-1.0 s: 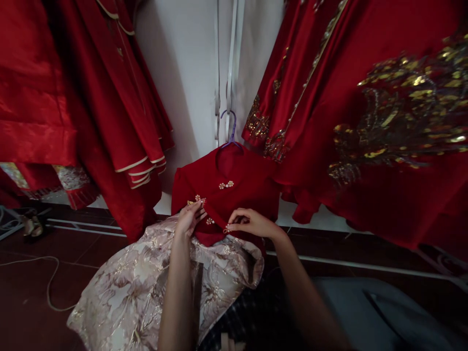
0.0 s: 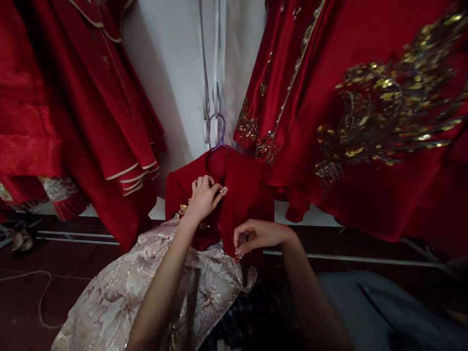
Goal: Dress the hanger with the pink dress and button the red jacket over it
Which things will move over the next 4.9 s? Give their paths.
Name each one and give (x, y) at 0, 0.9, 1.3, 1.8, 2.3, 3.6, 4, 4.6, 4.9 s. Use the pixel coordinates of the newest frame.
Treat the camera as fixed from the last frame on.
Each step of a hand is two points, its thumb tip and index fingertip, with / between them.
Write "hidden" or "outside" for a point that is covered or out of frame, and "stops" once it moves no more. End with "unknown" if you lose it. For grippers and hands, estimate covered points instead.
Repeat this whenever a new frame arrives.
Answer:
red jacket with flower buttons: (221, 195) (222, 196) (221, 196) (221, 195) (224, 194) (208, 186) (198, 201) (181, 227) (181, 227)
pink brocade dress: (168, 285) (168, 285) (168, 285) (168, 285) (168, 285) (199, 263) (201, 254) (205, 256) (206, 255)
left hand: (225, 194)/(223, 190) (223, 191)/(223, 191) (224, 193)/(222, 192) (222, 191)/(221, 193) (209, 186)/(212, 179) (168, 182)/(172, 180) unknown
right hand: (241, 256)/(237, 252) (232, 255)/(230, 249) (228, 255)/(226, 249) (223, 205)/(223, 189) (197, 186)/(216, 171) (246, 172)/(255, 171) (265, 175)/(264, 177) (266, 171)/(265, 170) (273, 163)/(271, 165)

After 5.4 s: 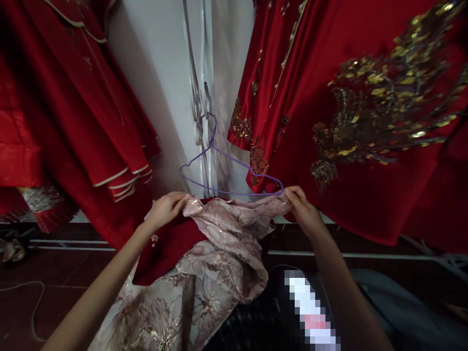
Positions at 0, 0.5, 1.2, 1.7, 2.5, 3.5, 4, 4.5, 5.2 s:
pink brocade dress: (199, 268) (200, 267) (194, 271) (199, 273) (194, 272) (193, 266) (190, 264) (191, 266) (190, 269)
left hand: (188, 201)/(192, 199) (232, 203)/(229, 203) (228, 216)/(226, 213) (242, 221)/(240, 217) (210, 214)/(211, 212) (155, 198)/(158, 197) (157, 183)/(161, 182) (154, 197)/(157, 196) (154, 195)/(157, 193)
right hand: (285, 193)/(283, 195) (282, 197)/(277, 198) (312, 180)/(306, 183) (269, 156)/(267, 160) (247, 164)/(247, 170) (249, 160)/(250, 166) stops

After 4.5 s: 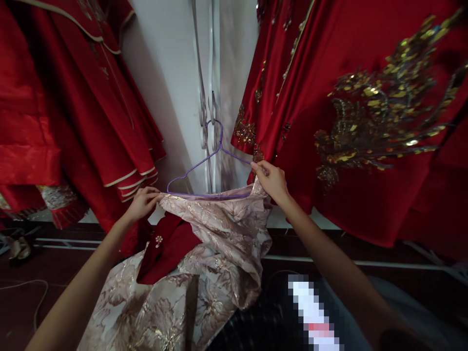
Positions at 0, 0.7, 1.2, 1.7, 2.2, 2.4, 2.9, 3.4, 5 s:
red jacket with flower buttons: (170, 246) (170, 246) (170, 246) (170, 246) (178, 238) (174, 241) (182, 204) (183, 205) (202, 190)
left hand: (162, 198)/(164, 197) (161, 197)/(164, 195) (160, 197)/(163, 195) (184, 177)/(186, 180) (168, 249)/(173, 231) (161, 238)/(168, 230) (185, 161)/(185, 163) (192, 168)/(192, 174) unknown
right hand: (253, 165)/(254, 171) (254, 166)/(254, 171) (254, 165)/(254, 171) (253, 168)/(252, 172) (253, 167)/(253, 172) (253, 167)/(253, 173) (250, 170)/(252, 176) (249, 157)/(257, 165) (245, 153)/(243, 149)

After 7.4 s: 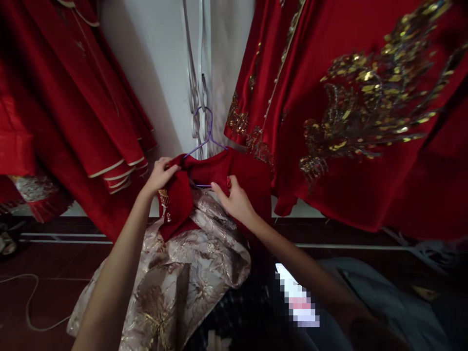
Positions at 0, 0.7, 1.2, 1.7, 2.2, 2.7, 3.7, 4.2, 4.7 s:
red jacket with flower buttons: (219, 177) (215, 185) (212, 185) stops
left hand: (177, 167)/(177, 169) (209, 201)/(208, 191) (203, 197)/(200, 193) (204, 197)/(203, 193) (207, 197)/(204, 192) (208, 196)/(203, 191) (207, 199)/(207, 194) (210, 197)/(210, 196) (207, 194)/(203, 188)
right hand: (215, 189)/(218, 185) (213, 194)/(212, 186) (211, 200)/(211, 187) (215, 199)/(214, 185) (214, 200)/(212, 183) (215, 195)/(212, 184) (211, 195)/(210, 186) stops

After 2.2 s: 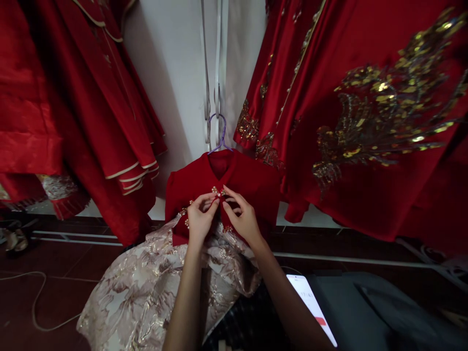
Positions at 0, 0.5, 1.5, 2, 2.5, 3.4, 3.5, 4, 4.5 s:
left hand: (219, 201)/(216, 196) (220, 200)/(214, 194) (219, 203)/(219, 198) (222, 201)/(222, 200) (219, 198)/(215, 192) (218, 202)/(219, 196) (218, 202)/(219, 196) (220, 202)/(221, 195) (195, 203)/(196, 198)
right hand: (226, 204)/(224, 187) (228, 199)/(224, 188) (223, 199)/(222, 190) (224, 195)/(221, 189) (224, 196)/(222, 190) (221, 198)/(220, 189) (220, 198)/(220, 190) (219, 194)/(224, 189) (245, 212)/(243, 207)

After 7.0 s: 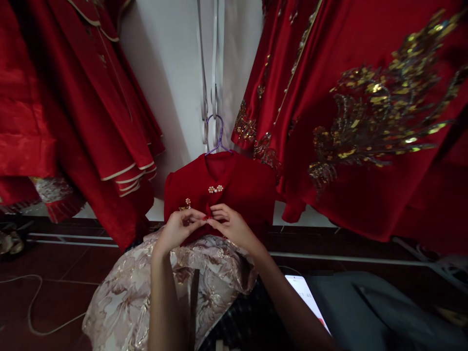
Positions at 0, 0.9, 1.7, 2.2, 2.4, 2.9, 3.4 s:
left hand: (205, 223)/(206, 219) (194, 209)/(193, 204) (194, 206)/(192, 201) (192, 207)/(191, 204) (192, 208)/(191, 205) (194, 232)/(198, 221) (189, 226)/(189, 223)
right hand: (208, 222)/(210, 211) (209, 211)/(212, 208) (198, 203)/(198, 204) (197, 203)/(197, 204) (196, 203)/(196, 202) (223, 219)/(221, 217) (221, 229)/(222, 225)

